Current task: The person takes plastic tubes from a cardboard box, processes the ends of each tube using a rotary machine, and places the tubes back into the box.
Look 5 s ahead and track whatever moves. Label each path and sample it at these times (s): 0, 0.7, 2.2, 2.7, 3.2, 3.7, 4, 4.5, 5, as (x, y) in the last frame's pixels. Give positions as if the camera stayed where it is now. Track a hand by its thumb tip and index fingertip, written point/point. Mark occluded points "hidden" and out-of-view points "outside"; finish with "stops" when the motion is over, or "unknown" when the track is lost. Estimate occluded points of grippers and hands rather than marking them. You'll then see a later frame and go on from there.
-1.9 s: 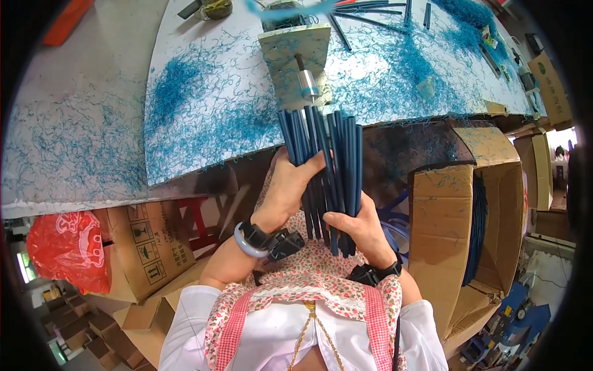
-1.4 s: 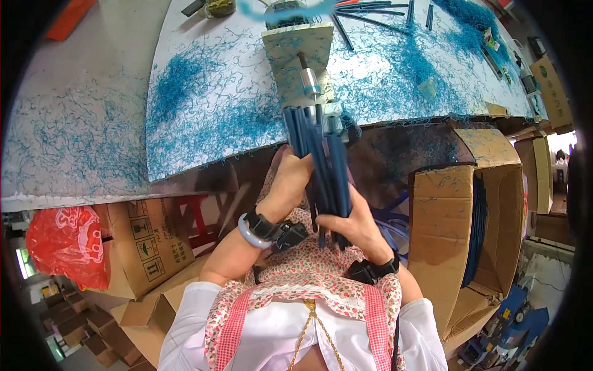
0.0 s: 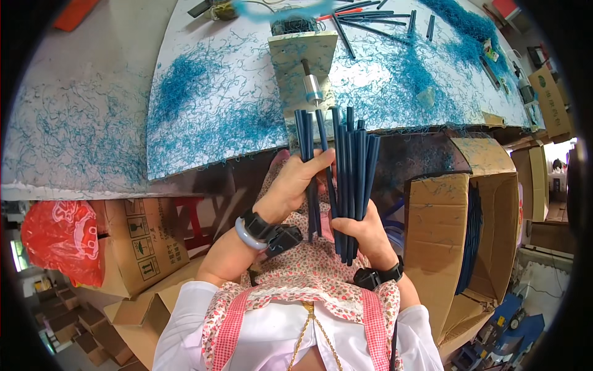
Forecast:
bundle of dark blue plastic tubes: (343, 181) (345, 184) (361, 189) (359, 182) (342, 194) (283, 185) (262, 199) (199, 274) (199, 359)
left hand: (331, 149)/(333, 160) (330, 147)/(338, 155) (328, 150)/(343, 161) (330, 146)/(340, 159) (362, 208)/(366, 187) (292, 201)/(279, 182) (262, 211)/(248, 195) (208, 298)/(187, 278) (206, 358)/(205, 356)
right hand: (333, 220)/(332, 197) (331, 227)/(337, 196) (335, 230)/(342, 194) (336, 222)/(342, 205) (333, 241)/(327, 214) (327, 184)/(296, 188) (329, 180)/(297, 185) (283, 179)/(256, 172) (244, 235)/(241, 231)

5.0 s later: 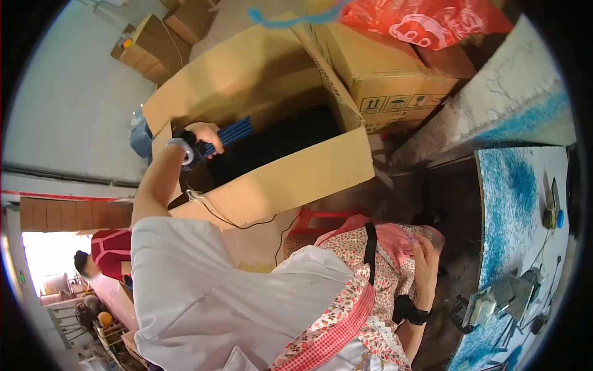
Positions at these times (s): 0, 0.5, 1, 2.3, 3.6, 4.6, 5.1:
left hand: (222, 152)/(221, 148) (230, 175)/(226, 176) (248, 169)/(244, 158) (235, 186)/(234, 184) (295, 97)/(296, 104) (438, 288)/(439, 278) (428, 280)/(429, 272)
right hand: (416, 243)/(414, 234) (412, 244)/(409, 238) (414, 250)/(413, 244) (413, 248)/(411, 244) (421, 295)/(425, 288) outside (344, 342)/(346, 345)

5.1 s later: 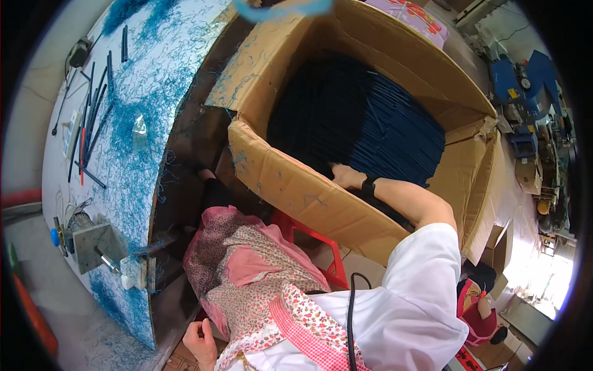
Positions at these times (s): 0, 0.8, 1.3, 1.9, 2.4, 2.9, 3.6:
bundle of dark blue plastic tubes: hidden (352, 159) (377, 109) (156, 311) (169, 307) (184, 316) (168, 297)
left hand: (204, 320)/(203, 328) (212, 313)/(210, 318) (207, 312)/(206, 315) (155, 328)/(144, 306) (157, 304)/(155, 292) (177, 308)/(176, 293) (156, 292)/(153, 284)
right hand: (328, 187)/(330, 166) (337, 172)/(339, 153) (390, 140)/(386, 120) (193, 334)/(181, 315) (174, 292)/(177, 289) (160, 291)/(166, 295) (182, 296)/(180, 286)

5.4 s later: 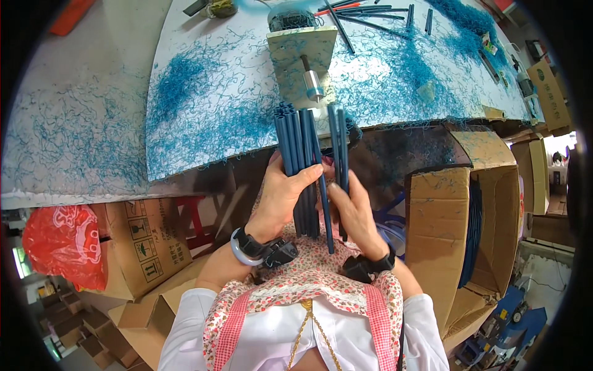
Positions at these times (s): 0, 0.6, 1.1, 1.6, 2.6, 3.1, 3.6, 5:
bundle of dark blue plastic tubes: (309, 173) (313, 195) (313, 170) (323, 189) (325, 185) (323, 175) (320, 177) (326, 176)
left hand: (320, 168)/(318, 156) (323, 187)/(320, 175) (325, 163)/(319, 152) (323, 191)/(324, 183) (322, 188)/(325, 179) (319, 168)/(318, 158) (322, 163)/(319, 157) (324, 164)/(323, 158)
right hand: (328, 187)/(323, 177) (335, 194)/(334, 181) (324, 200)/(324, 187) (335, 193)/(334, 179) (334, 192)/(335, 168) (330, 196)/(329, 179) (327, 211)/(330, 191) (333, 196)/(330, 182)

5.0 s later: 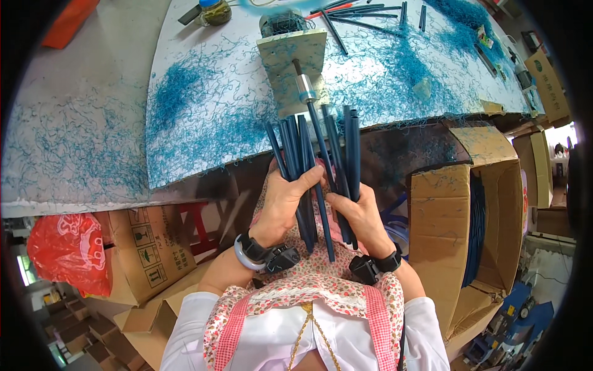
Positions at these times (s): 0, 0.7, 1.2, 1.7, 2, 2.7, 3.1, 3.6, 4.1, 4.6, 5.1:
bundle of dark blue plastic tubes: (322, 179) (330, 182) (329, 190) (341, 182) (343, 173) (342, 181) (345, 173) (348, 178) (354, 180) (347, 187) (363, 181)
left hand: (319, 167)/(318, 161) (329, 166)/(327, 160) (322, 183)/(326, 180) (331, 161)/(335, 160) (327, 154)/(330, 153) (332, 160)/(336, 167) (328, 149)/(333, 155) (330, 150)/(336, 158) (333, 154)/(339, 162) (337, 156)/(346, 163) (332, 158)/(340, 167)
right hand: (330, 199)/(327, 185) (332, 208)/(332, 181) (332, 205)/(329, 187) (337, 214)/(331, 196) (339, 208)/(336, 186) (335, 217)/(333, 208) (338, 210)/(336, 197) (338, 213)/(339, 205) (337, 222)/(338, 211) (335, 230)/(337, 214) (345, 223)/(349, 207)

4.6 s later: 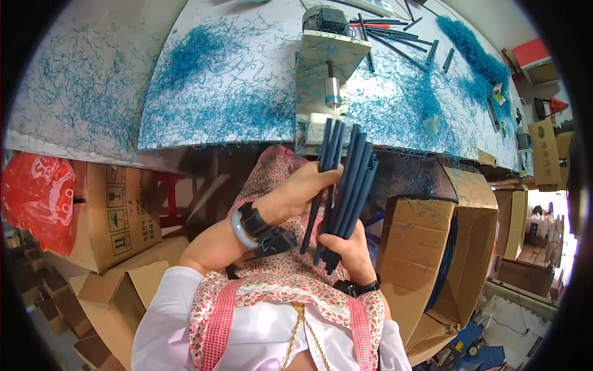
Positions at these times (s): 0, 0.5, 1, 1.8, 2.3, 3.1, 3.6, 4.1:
bundle of dark blue plastic tubes: (347, 197) (363, 194) (361, 191) (364, 195) (350, 202) (355, 250) (328, 234) (304, 177)
left hand: (346, 164)/(351, 174) (340, 165)/(344, 175) (339, 162)/(341, 171) (342, 153)/(346, 170) (340, 155)/(353, 164) (327, 173)/(328, 162) (333, 261)/(340, 244) (325, 168)/(322, 155)
right hand: (324, 235)/(328, 219) (336, 230)/(342, 215) (335, 224)/(337, 214) (334, 230)/(341, 209) (325, 238)/(333, 218) (370, 255)/(369, 239) (373, 219)/(371, 178) (317, 200)/(320, 184)

